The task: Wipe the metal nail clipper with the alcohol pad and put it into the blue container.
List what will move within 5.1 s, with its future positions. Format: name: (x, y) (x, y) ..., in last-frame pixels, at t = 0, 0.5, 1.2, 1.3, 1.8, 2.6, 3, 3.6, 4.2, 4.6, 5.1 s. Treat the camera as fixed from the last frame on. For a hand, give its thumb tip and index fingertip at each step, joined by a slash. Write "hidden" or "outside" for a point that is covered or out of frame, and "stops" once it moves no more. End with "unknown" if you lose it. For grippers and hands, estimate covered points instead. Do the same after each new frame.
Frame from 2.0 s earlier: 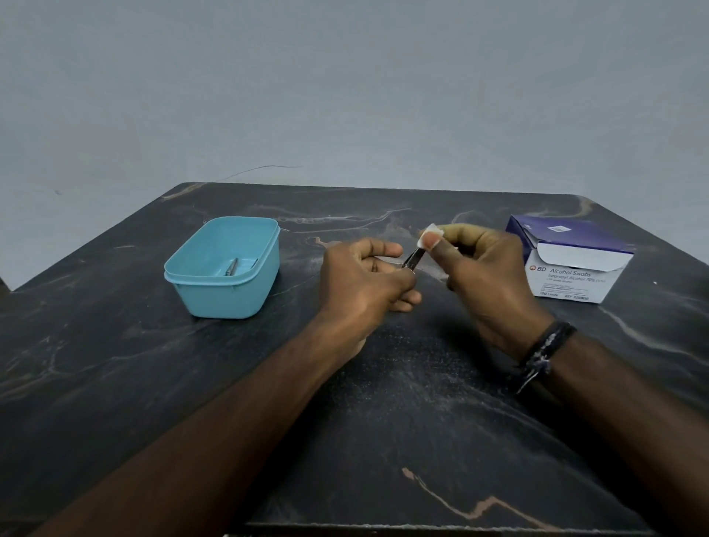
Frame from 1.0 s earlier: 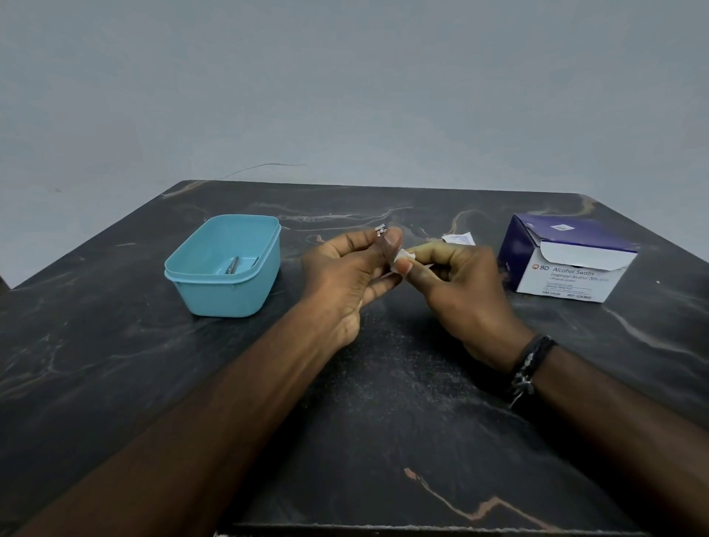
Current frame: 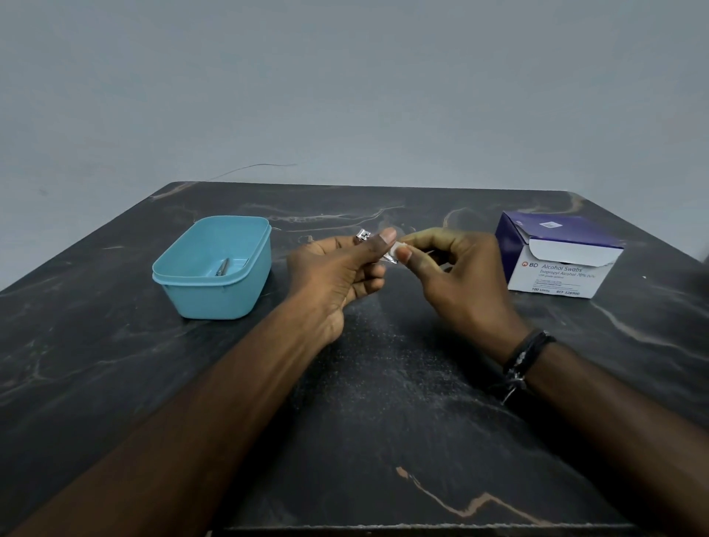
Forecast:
metal nail clipper: (377, 246) (371, 248) (388, 249) (385, 254) (383, 251) (380, 260) (376, 252) (389, 248) (397, 257) (400, 260) (394, 262)
left hand: (396, 234)/(376, 245) (392, 235)/(372, 247) (381, 229)/(389, 244) (383, 231)/(386, 250) (375, 224)/(378, 248) (381, 234)/(382, 255) (367, 222)/(372, 249) (407, 260)/(384, 252) (414, 264)/(400, 264) (416, 270)/(398, 260) (409, 267)/(405, 258)
right hand: (398, 245)/(395, 248) (401, 249)/(393, 247) (411, 251)/(408, 261) (409, 253)/(414, 267) (404, 254)/(401, 266) (395, 259)/(392, 267) (398, 251)/(390, 261) (410, 236)/(401, 233) (406, 240)/(401, 232) (412, 236)/(406, 234) (406, 243)/(400, 247)

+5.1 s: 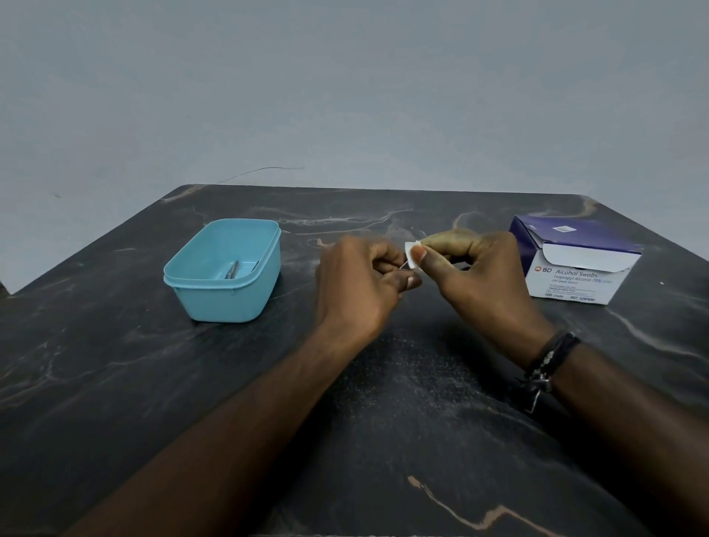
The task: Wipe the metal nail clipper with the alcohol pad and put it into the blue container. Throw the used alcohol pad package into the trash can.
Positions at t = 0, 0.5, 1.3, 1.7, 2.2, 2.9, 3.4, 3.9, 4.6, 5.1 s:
metal nail clipper: (404, 266) (383, 232) (367, 238) (298, 148) (247, 267) hidden hidden hidden hidden hidden
white alcohol pad: (412, 254) (413, 253) (419, 248) (418, 249) (414, 253) (406, 269) (420, 285) (424, 278) (412, 258) (410, 259)
printed alcohol pad wrapper: (471, 239) (471, 239) (471, 239) (471, 239) (471, 239) (471, 239) (471, 239) (463, 234) (397, 246) (394, 250)
left hand: (420, 271)/(415, 262) (382, 236)/(385, 231) (364, 245)/(372, 245) (302, 156)/(300, 150) (231, 272)/(230, 260) (343, 200)/(342, 198) (460, 228)/(443, 228) (452, 234)/(452, 233) (394, 261)/(397, 251) (392, 269)/(382, 226)
right hand: (416, 247)/(410, 250) (415, 247)/(410, 250) (425, 246)/(420, 252) (422, 246)/(418, 250) (418, 250)/(414, 253) (410, 262)/(406, 253) (408, 281)/(414, 274) (417, 275)/(418, 267) (422, 256)/(416, 254) (414, 259)/(417, 244)

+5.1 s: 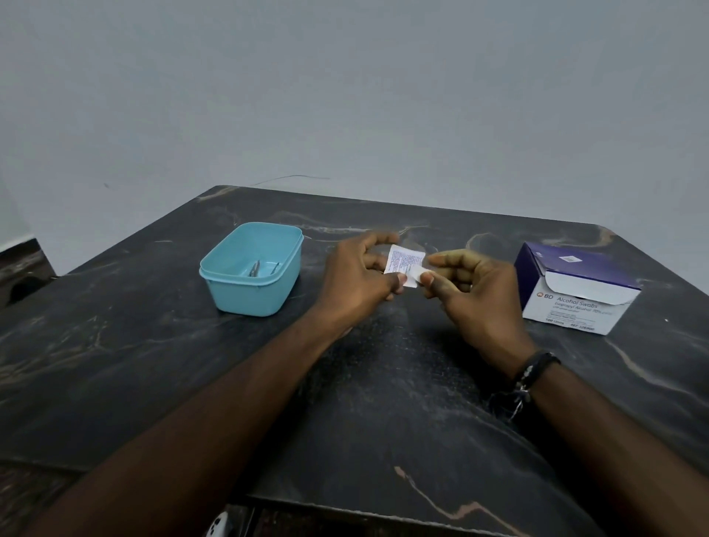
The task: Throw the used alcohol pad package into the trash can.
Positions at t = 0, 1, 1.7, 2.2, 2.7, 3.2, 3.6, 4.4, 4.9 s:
printed alcohol pad wrapper: (404, 265) (428, 274) (429, 283) (441, 286) (437, 288) (421, 282) (432, 271) outside hidden
left hand: (401, 282)/(396, 241) (415, 283)/(414, 268) (409, 278)/(417, 277) (424, 292)/(428, 282) (428, 290)/(416, 282) (417, 282)/(405, 281) (411, 279)/(411, 273) (603, 288)/(616, 284) outside
right hand: (422, 275)/(426, 261) (425, 273)/(450, 246) (433, 267)/(427, 276) (436, 275)/(441, 255) (424, 284)/(424, 283) (423, 285)/(412, 275) (425, 280)/(428, 271) (640, 289)/(642, 280) outside

